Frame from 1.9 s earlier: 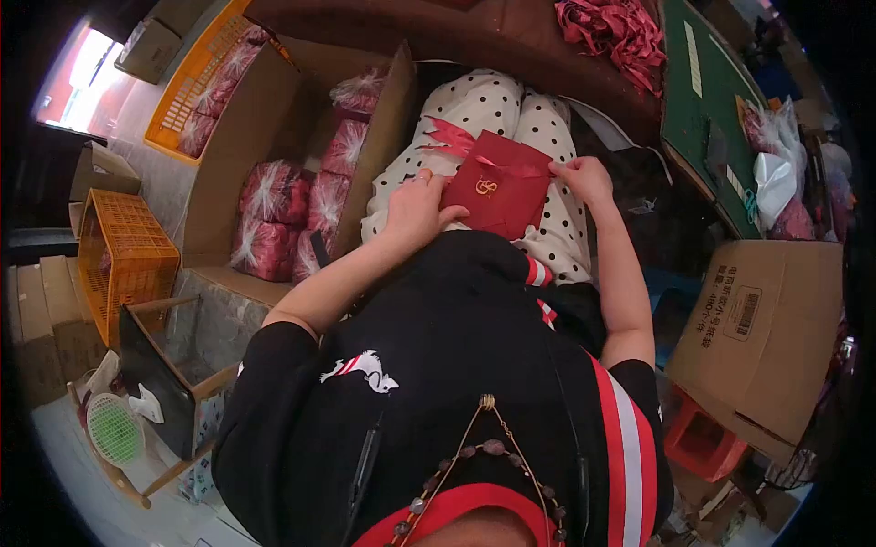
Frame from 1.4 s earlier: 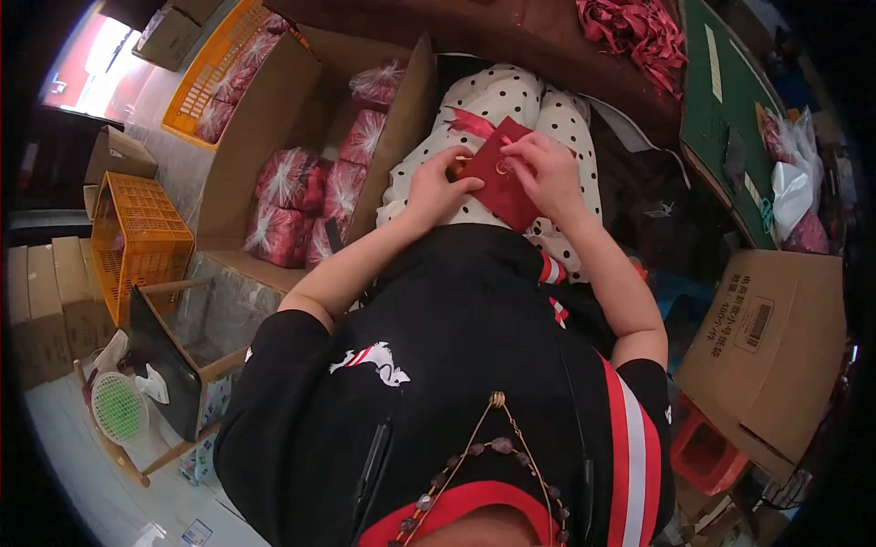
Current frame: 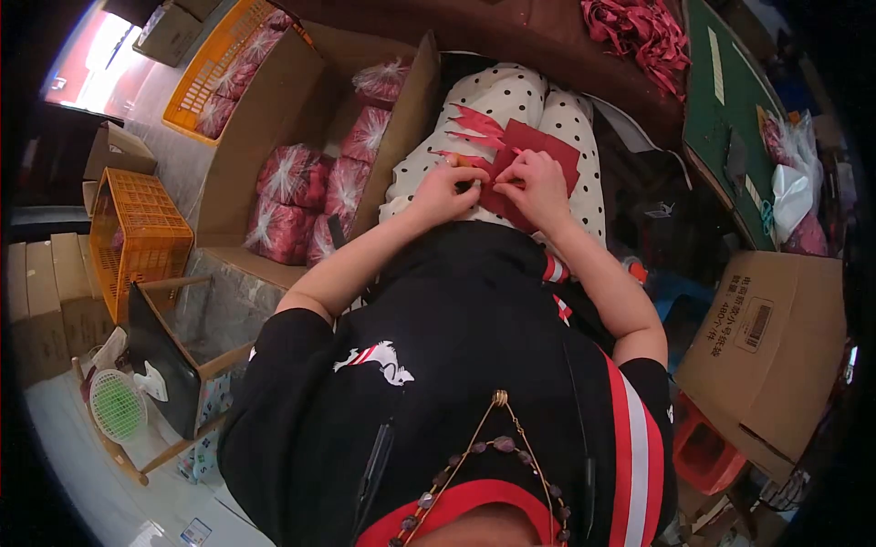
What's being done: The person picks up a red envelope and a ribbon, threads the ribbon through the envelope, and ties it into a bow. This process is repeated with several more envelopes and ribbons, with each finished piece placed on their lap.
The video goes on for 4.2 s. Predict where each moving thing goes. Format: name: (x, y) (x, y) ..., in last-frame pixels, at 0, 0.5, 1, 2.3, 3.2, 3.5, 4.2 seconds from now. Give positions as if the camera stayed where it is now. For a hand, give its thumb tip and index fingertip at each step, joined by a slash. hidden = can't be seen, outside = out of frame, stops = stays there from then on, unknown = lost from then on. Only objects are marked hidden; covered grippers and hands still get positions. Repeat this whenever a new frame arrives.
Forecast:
red envelope with gold logo: (530, 167) (531, 165) (527, 168) (526, 175) (518, 183) stops
red satin ribbon: hidden hidden hidden (716, 92) (577, 156) (578, 156) (574, 163)
small orange and black tool: (453, 161) (476, 163) hidden (447, 132) (477, 155) (479, 162) (480, 166)
left hand: (480, 191)/(482, 180) (484, 191)/(483, 187) (413, 150)/(414, 147) (498, 173)/(482, 137) (493, 174)/(483, 143) (499, 180)/(486, 143) (501, 184)/(493, 152)
right hand: (499, 185)/(507, 181) (490, 206)/(492, 181) (513, 207)/(532, 138) (731, 84)/(731, 85) (507, 150)/(512, 146) (506, 155)/(511, 152) (504, 161)/(508, 159)

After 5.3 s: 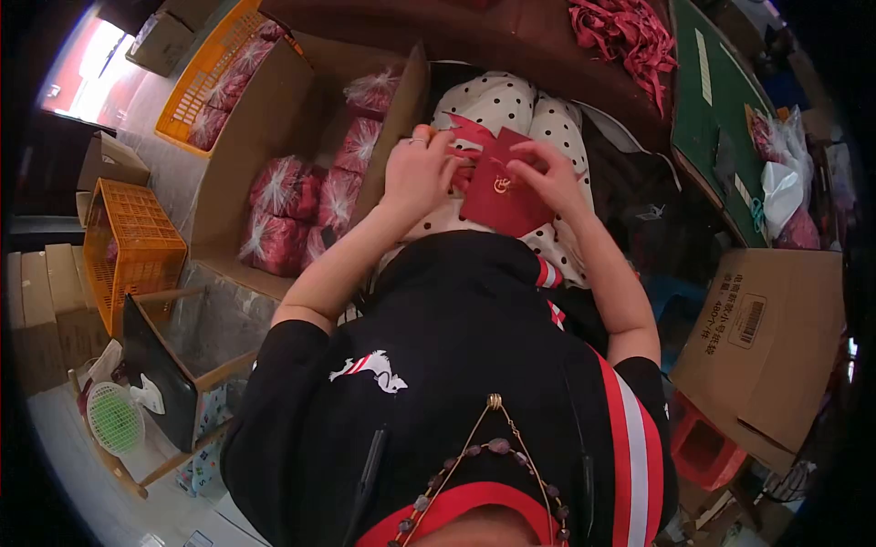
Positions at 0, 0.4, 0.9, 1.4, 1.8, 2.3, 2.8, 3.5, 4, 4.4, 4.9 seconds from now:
red envelope with gold logo: (509, 186) (515, 186) (520, 184) (521, 184) (521, 179) (521, 177) (526, 173) stops
red satin ribbon: (469, 156) (521, 172) (552, 163) (526, 169) (503, 152) (508, 150) (510, 152) (504, 157) stops
small orange and black tool: (428, 133) (446, 155) (465, 181) (463, 179) (463, 178) (464, 178) (471, 183) (476, 187) stops
left hand: (456, 161)/(449, 140) (485, 219)/(460, 182) (482, 208)/(468, 182) (481, 199)/(471, 178) (484, 193)/(470, 174) (484, 190)/(475, 172) (482, 193)/(480, 176) stops
right hand: (512, 165)/(513, 155) (573, 162)/(576, 186) (588, 144)/(589, 133) (552, 137)/(535, 123) (510, 166)/(503, 150) (498, 179)/(498, 171) (497, 186)/(500, 182) (497, 189)/(501, 185) stops

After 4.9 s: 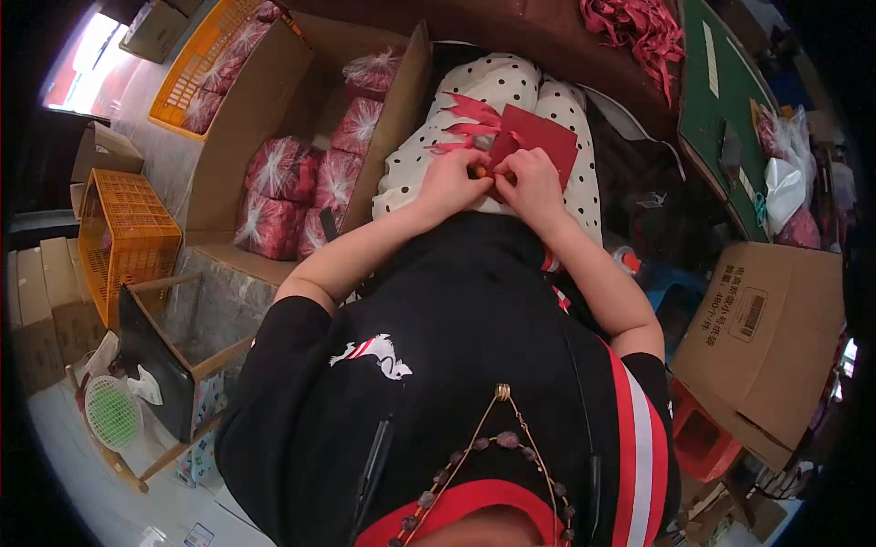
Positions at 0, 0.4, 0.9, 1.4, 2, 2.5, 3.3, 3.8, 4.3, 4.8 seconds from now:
red envelope with gold logo: (532, 150) (534, 153) (530, 157) (531, 158) (533, 163) (544, 169) (562, 165) (562, 165) (562, 165) hidden
red envelope with gold logo: hidden hidden hidden hidden hidden hidden outside outside (548, 94) (519, 177)
red satin ribbon: (506, 137) (497, 140) (482, 134) (481, 135) (474, 135) (448, 156) (459, 152) (459, 152) (459, 152) hidden
red satin ribbon: hidden hidden hidden hidden hidden hidden (630, 26) hidden (650, 174) (520, 161)
small orange and black tool: (478, 171) (475, 160) (471, 145) (473, 146) (470, 144) (391, 126) outside outside (482, 79) (459, 122)
left hand: (489, 182)/(487, 164) (489, 189)/(488, 170) (482, 182)/(492, 166) (485, 187)/(494, 169) (484, 177)/(486, 168) (401, 154)/(406, 151) outside outside (479, 99)/(521, 101) (499, 164)/(490, 131)
right hand: (501, 175)/(505, 170) (497, 177)/(505, 173) (503, 181)/(513, 166) (500, 186)/(510, 171) (501, 198)/(518, 123) (506, 213)/(524, 134) (612, 40)/(614, 39) unknown

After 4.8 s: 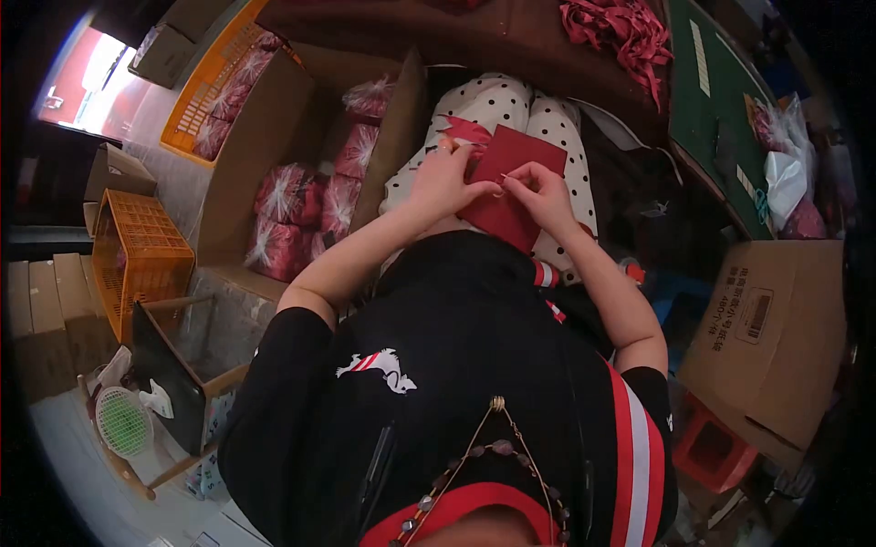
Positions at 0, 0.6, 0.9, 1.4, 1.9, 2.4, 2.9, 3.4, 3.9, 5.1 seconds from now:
red satin ribbon: (509, 179) (517, 165) (509, 165) (499, 168) (500, 181) (462, 157) (518, 170) (527, 161) (501, 157) (488, 160)
small orange and black tool: (449, 145) (469, 172) (465, 157) (466, 152) (467, 147) (396, 122) hidden hidden hidden (479, 197)
left hand: (489, 183)/(479, 151) (489, 189)/(479, 158) (491, 189)/(483, 153) (480, 176)/(489, 157) (474, 178)/(472, 170) (415, 143)/(409, 132) (493, 222)/(475, 185) (493, 216)/(475, 182) (491, 209)/(478, 180) (484, 208)/(488, 194)
right hand: (506, 182)/(508, 182) (512, 167)/(515, 167) (504, 167)/(511, 165) (506, 171)/(515, 166) (497, 194)/(503, 156) (514, 197)/(523, 154) (588, 201)/(592, 190) (604, 168)/(598, 158) (519, 190)/(509, 180) (497, 208)/(502, 201)

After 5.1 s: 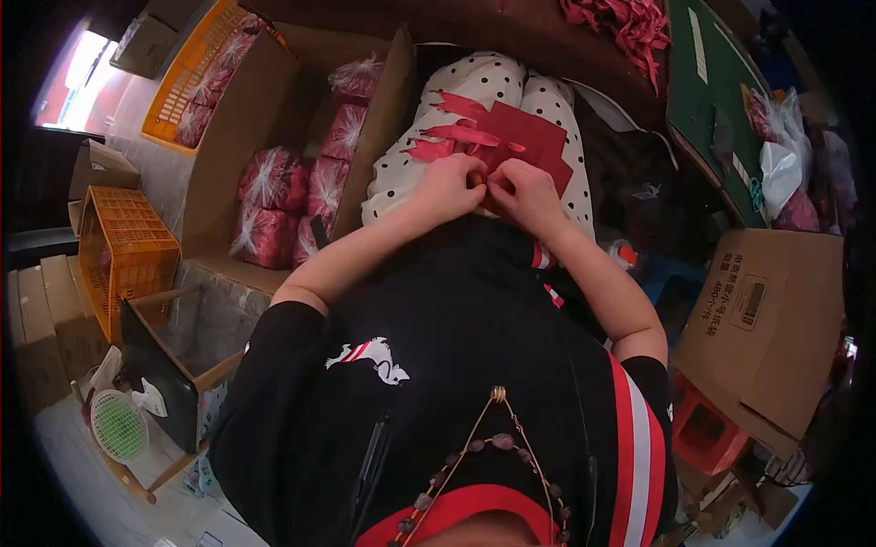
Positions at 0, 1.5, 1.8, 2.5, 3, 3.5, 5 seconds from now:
red envelope with gold logo: (521, 175) (519, 184) (519, 184) (509, 162) (515, 147) (513, 175) (509, 169)
red satin ribbon: (482, 139) (479, 150) (479, 149) (486, 147) (434, 140) (427, 146) hidden
small orange and black tool: (474, 178) (468, 163) (466, 163) (455, 141) (456, 136) (458, 132) (442, 130)
left hand: (479, 188)/(482, 174) (473, 198)/(483, 188) (475, 201)/(487, 187) (462, 171)/(467, 162) (398, 134)/(398, 128) (500, 186)/(474, 129) (478, 166)/(465, 129)
right hand: (492, 189)/(498, 182) (501, 196)/(506, 188) (500, 195)/(507, 188) (509, 210)/(524, 180) (524, 191)/(526, 172) (538, 148)/(544, 137) (690, 61)/(670, 46)

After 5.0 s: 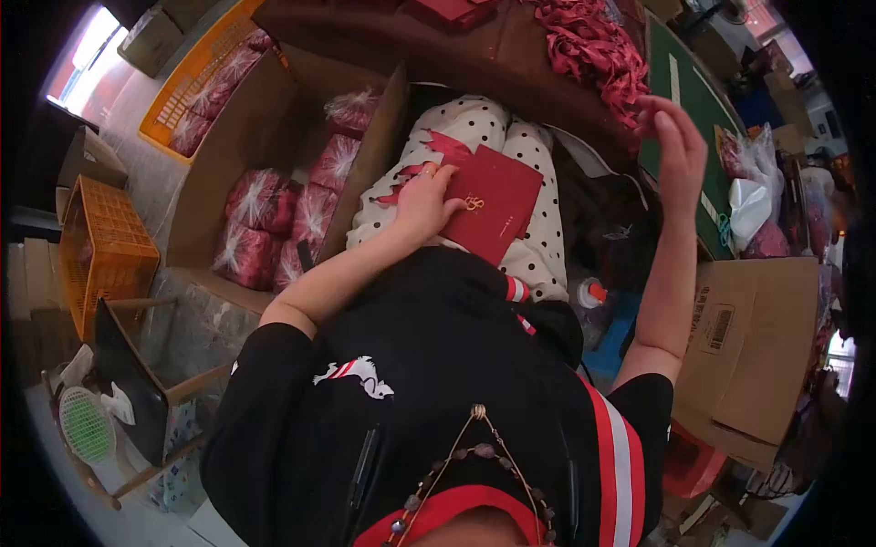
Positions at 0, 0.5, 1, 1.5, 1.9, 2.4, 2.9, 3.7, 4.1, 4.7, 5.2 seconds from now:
red satin ribbon: (643, 123) (525, 170) (529, 178) (544, 198) (543, 198) (470, 190) (499, 179) (478, 172) (468, 175) (462, 170) (457, 169)
small orange and black tool: (430, 168) (440, 186) (451, 192) (452, 186) hidden hidden hidden hidden hidden hidden hidden
left hand: (460, 204)/(450, 169) (457, 198)/(449, 173) (462, 205)/(459, 175) (467, 215)/(467, 183) (456, 197)/(461, 182) (432, 170)/(428, 164) (474, 231)/(450, 195) (463, 211)/(445, 187) (453, 228)/(445, 196) (452, 219)/(453, 189) (452, 209)/(455, 193)
right hand: (658, 110)/(642, 98) (476, 186)/(479, 180) (474, 187)/(479, 185) (475, 192)/(480, 188) (476, 194)/(483, 187) (476, 210)/(490, 182) (532, 160)/(542, 152) (494, 178)/(492, 172) (466, 204)/(472, 201) stops

